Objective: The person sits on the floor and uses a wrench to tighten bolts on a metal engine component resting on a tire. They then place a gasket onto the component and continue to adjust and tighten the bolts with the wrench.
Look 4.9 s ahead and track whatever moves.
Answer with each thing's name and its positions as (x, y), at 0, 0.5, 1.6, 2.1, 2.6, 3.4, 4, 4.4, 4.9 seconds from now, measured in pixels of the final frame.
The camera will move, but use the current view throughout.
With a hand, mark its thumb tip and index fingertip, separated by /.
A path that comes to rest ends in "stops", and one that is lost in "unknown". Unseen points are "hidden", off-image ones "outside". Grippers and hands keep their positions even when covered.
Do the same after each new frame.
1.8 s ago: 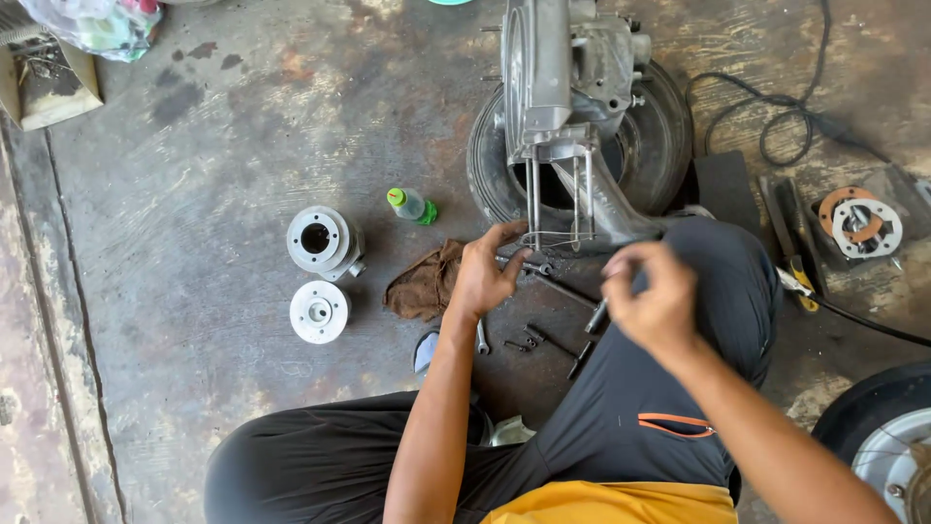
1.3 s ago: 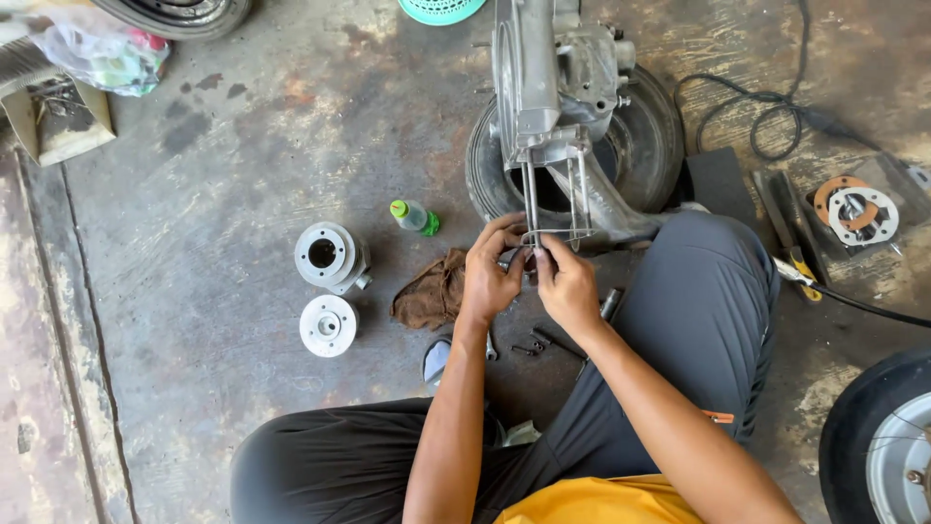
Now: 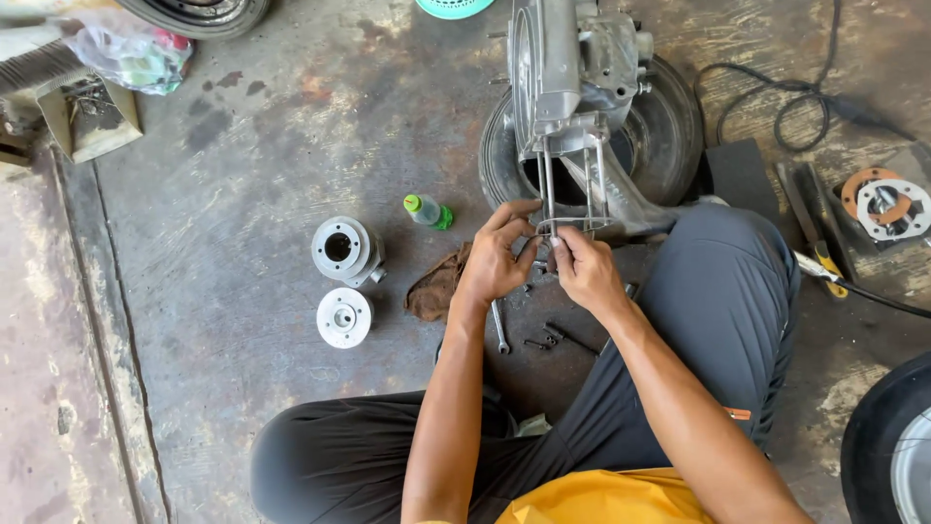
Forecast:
left hand: (541, 241)/(533, 241) (537, 239)/(528, 242) (534, 245)/(528, 247) (564, 253)/(556, 235) (576, 233)/(566, 238) (580, 230)/(577, 228) (575, 227)/(572, 224) (576, 223)/(574, 221) (588, 229)/(587, 228)
right hand: (555, 240)/(542, 242) (556, 240)/(541, 244) (553, 248)/(543, 238) (598, 248)/(598, 224) (594, 235)/(604, 234) (601, 224)/(604, 224) (602, 226)/(586, 216) (599, 225)/(592, 219) (599, 235)/(605, 229)

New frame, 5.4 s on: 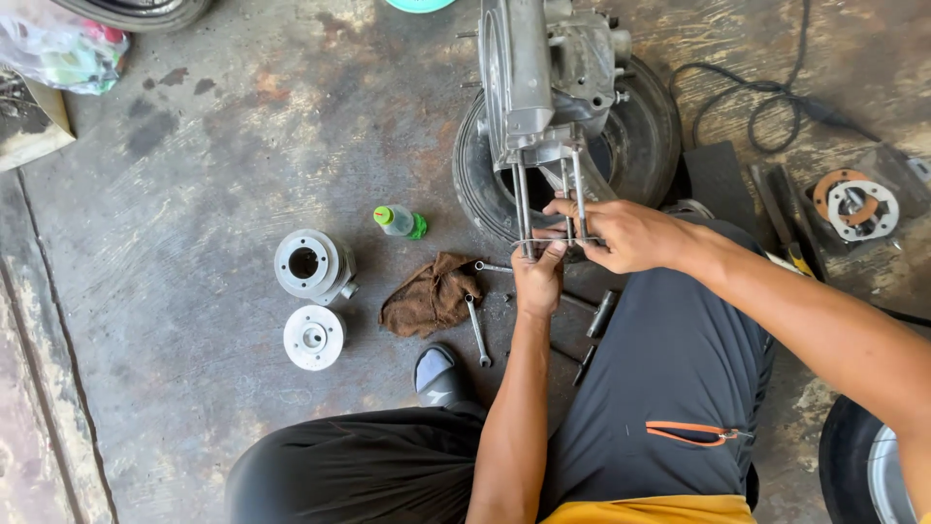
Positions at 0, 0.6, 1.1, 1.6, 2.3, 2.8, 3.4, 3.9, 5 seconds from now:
left hand: (567, 241)/(564, 239) (540, 253)/(535, 240) (498, 256)/(499, 238) (508, 246)/(506, 241) (509, 250)/(509, 249) (536, 268)/(535, 232) (556, 247)/(552, 241) (549, 242)/(549, 233) (547, 241)/(549, 233)
right hand: (590, 252)/(564, 222) (576, 257)/(574, 239) (578, 252)/(578, 251) (574, 248)/(576, 254) (585, 249)/(576, 246) (578, 254)/(579, 243) (572, 242)/(585, 237) (575, 240)/(589, 237) (565, 246)/(573, 229)

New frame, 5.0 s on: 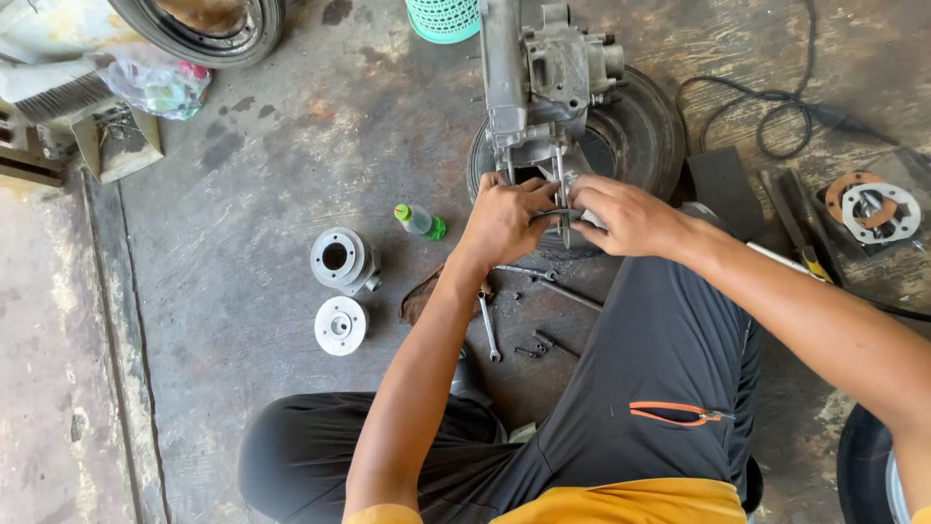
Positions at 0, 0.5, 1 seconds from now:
left hand: (555, 217)/(557, 210) (557, 218)/(555, 214) (539, 205)/(542, 205)
right hand: (574, 224)/(581, 208) (574, 233)/(587, 226) (574, 232)/(587, 224)

